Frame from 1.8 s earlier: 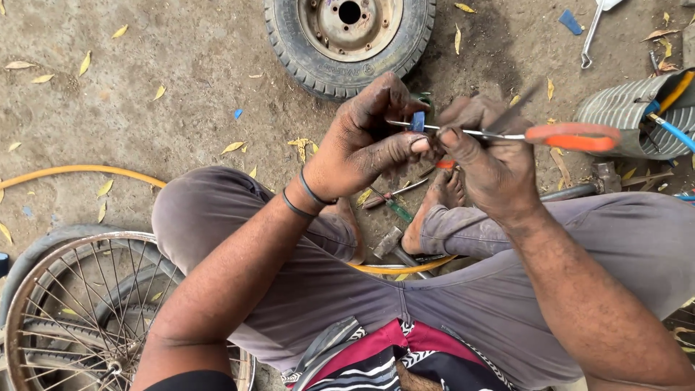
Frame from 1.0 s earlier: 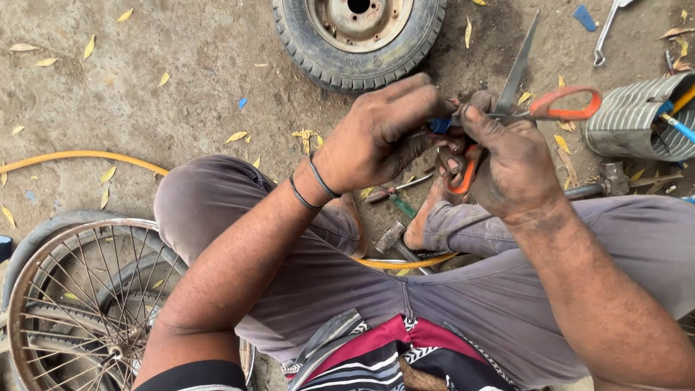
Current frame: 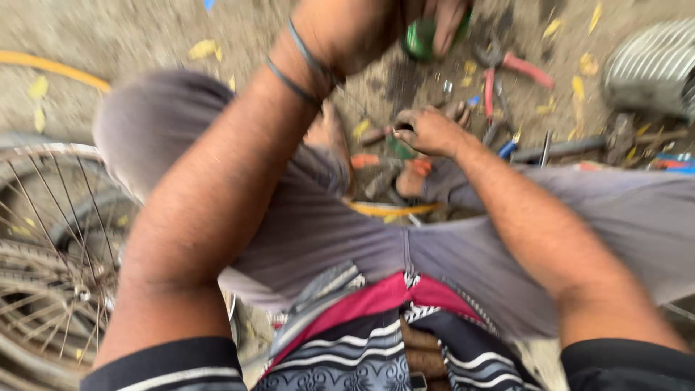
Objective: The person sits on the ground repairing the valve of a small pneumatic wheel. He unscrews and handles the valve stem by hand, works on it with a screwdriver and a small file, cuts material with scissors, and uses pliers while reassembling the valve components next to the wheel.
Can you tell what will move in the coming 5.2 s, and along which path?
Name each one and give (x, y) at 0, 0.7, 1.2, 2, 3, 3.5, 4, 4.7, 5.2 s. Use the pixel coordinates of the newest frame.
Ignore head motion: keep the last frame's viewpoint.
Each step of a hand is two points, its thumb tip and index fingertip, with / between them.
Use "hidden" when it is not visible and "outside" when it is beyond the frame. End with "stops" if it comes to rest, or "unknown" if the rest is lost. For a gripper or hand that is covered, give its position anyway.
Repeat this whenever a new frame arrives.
right hand: (396, 137)/(394, 123) (395, 118)/(394, 104) (533, 1)/outside outside outside outside outside outside outside

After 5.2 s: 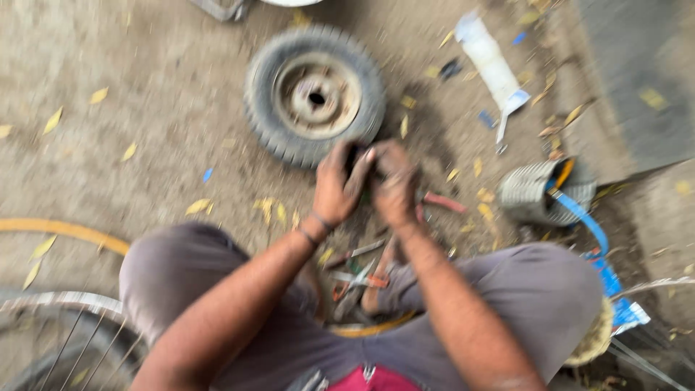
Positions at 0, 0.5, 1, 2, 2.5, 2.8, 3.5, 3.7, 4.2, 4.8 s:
left hand: (366, 153)/(361, 145) (352, 143)/(351, 148) (348, 142)/(346, 152) (356, 134)/(351, 143) (352, 136)/(349, 148) (354, 132)/(351, 142) (376, 139)/(362, 140) (375, 143)/(361, 144) (371, 138)/(370, 124) (356, 136)/(365, 128)
right hand: (363, 158)/(364, 154) (355, 159)/(356, 152) (353, 161)/(352, 154) (359, 153)/(361, 150) (356, 154)/(358, 153) (357, 148)/(362, 154) (371, 141)/(371, 144) (370, 142)/(369, 146) (383, 134)/(376, 123) (383, 145)/(376, 128)

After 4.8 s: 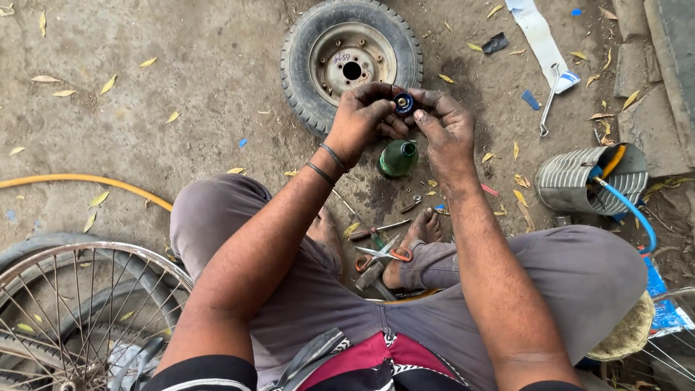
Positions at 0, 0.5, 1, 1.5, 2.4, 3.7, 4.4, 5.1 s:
orange-handled scissors: (381, 254) (381, 254) (381, 254) (381, 254) (381, 254) (393, 145) (375, 150) (395, 145)
brass valve stem: (403, 103) (406, 103) (404, 111) (405, 111) hidden hidden (382, 72) hidden
left hand: (391, 103)/(401, 96) (396, 101)/(397, 93) (385, 97)/(389, 90) (389, 100)/(391, 103) (415, 103)/(404, 110) (388, 90)/(392, 94) (368, 54)/(372, 69) (433, 50)/(430, 70)
right hand: (419, 113)/(413, 95) (423, 108)/(416, 95) (415, 117)/(413, 108) (410, 117)/(413, 106) (414, 118)/(422, 115) (401, 154)/(398, 132) (386, 174)/(382, 140) (398, 188)/(394, 155)

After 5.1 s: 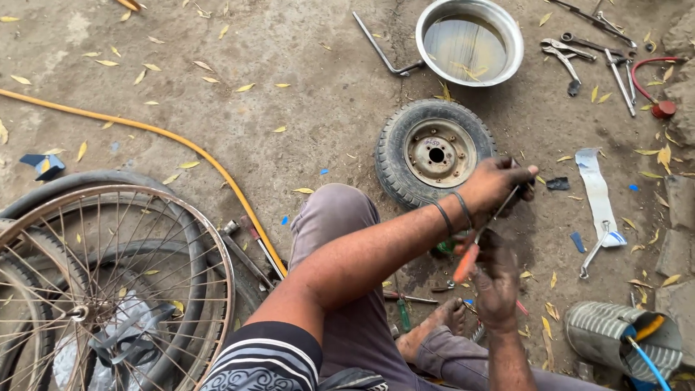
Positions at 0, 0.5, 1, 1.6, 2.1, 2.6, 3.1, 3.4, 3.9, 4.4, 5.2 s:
orange-handled scissors: (483, 228) (561, 240) (517, 210) (511, 214) (501, 208) (515, 220) (508, 224) (498, 217) (506, 217) (504, 221) (496, 218)
blue bottle cap: hidden hidden (501, 193) (503, 186) (498, 160) (512, 205) (506, 180) (498, 167) (504, 187) (505, 180) (494, 166)
brass valve stem: hidden hidden (510, 199) (512, 192) (507, 164) (521, 212) (515, 186) (508, 170) (513, 196) (513, 188) (505, 170)
left hand: (533, 172)/(523, 184) (501, 136)/(491, 146) (502, 173)/(494, 191) (497, 177)/(498, 192) (494, 157)/(494, 163) (512, 195)/(505, 206) (504, 173)/(506, 177) (490, 162)/(498, 160) (497, 178)/(501, 183) (501, 168)/(499, 182) (495, 173)/(490, 173)
right hand: (470, 264)/(474, 236) (524, 256)/(545, 242) (508, 234)/(525, 209) (502, 232)/(514, 218) (492, 230)/(503, 218) (503, 239)/(522, 222) (498, 242)/(511, 234) (489, 236)/(499, 235) (492, 235)/(504, 227) (493, 235)/(499, 230) (486, 233)/(492, 228)

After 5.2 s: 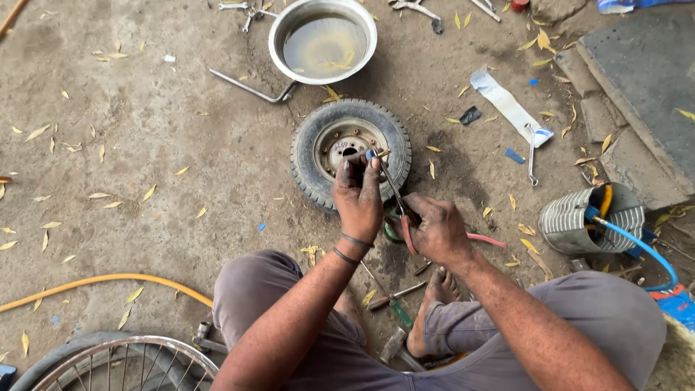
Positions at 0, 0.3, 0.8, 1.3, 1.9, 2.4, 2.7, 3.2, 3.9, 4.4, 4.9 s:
orange-handled scissors: (399, 200) (401, 198) (405, 197) (410, 191) (409, 194) (405, 199) (403, 199) (412, 195) (422, 200) (408, 195) (408, 198)
blue bottle cap: (371, 155) (374, 154) (380, 155) (388, 159) (383, 163) (367, 150) (367, 151) (382, 160) (411, 177) (377, 150) (360, 151)
brass valve stem: (382, 153) (384, 152) (393, 152) (400, 159) (395, 164) (378, 145) (378, 147) (394, 160) (423, 181) (386, 145) (370, 153)
left hand: (376, 162)/(373, 163) (380, 161)/(379, 160) (384, 162)/(385, 162) (387, 169)/(389, 168) (386, 163)/(384, 171) (375, 160)/(371, 158) (374, 157)/(369, 157) (377, 156)/(387, 161) (406, 188)/(408, 183) (377, 158)/(377, 156) (360, 158)/(362, 154)
right hand: (402, 216)/(406, 207) (400, 214)/(407, 208) (407, 214)/(410, 206) (415, 210)/(417, 197) (409, 216)/(417, 200) (404, 218)/(415, 213) (404, 219)/(418, 210) (413, 214)/(416, 193) (419, 216)/(425, 189) (406, 214)/(418, 199) (405, 220)/(415, 205)

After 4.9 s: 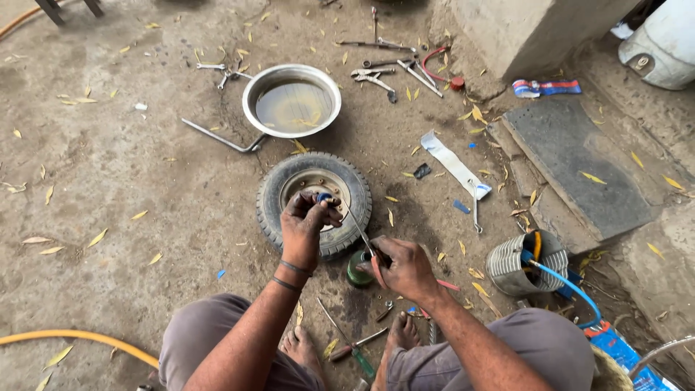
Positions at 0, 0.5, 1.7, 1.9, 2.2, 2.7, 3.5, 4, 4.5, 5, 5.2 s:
orange-handled scissors: (367, 241) (374, 242) (387, 235) (383, 235) (374, 243) (376, 240) (349, 257) (369, 240) (364, 242) (366, 243) (362, 263)
blue bottle cap: (324, 198) (331, 204) (350, 213) (350, 214) (343, 212) (367, 219) (336, 198) (320, 196) (342, 208) (339, 207) (306, 196)
brass valve stem: (332, 200) (341, 203) (359, 219) (359, 220) (352, 217) (378, 222) (347, 197) (329, 198) (350, 214) (347, 213) (316, 198)
left hand: (323, 203)/(325, 200) (327, 210)/(324, 206) (351, 216)/(346, 217) (352, 219)/(347, 220) (345, 216)/(339, 214) (368, 231)/(367, 223) (338, 207)/(336, 203) (319, 201)/(319, 199) (339, 211)/(343, 214) (336, 210)/(334, 211) (306, 197)/(306, 198)
right hand: (364, 262)/(373, 248) (371, 278)/(359, 268) (373, 265)/(377, 251) (369, 265)/(375, 250) (362, 271)/(376, 253) (361, 264)/(366, 241) (354, 273)/(357, 266) (363, 266)/(376, 254) (367, 262)/(373, 252) (364, 270)/(372, 255) (354, 294)/(364, 277)

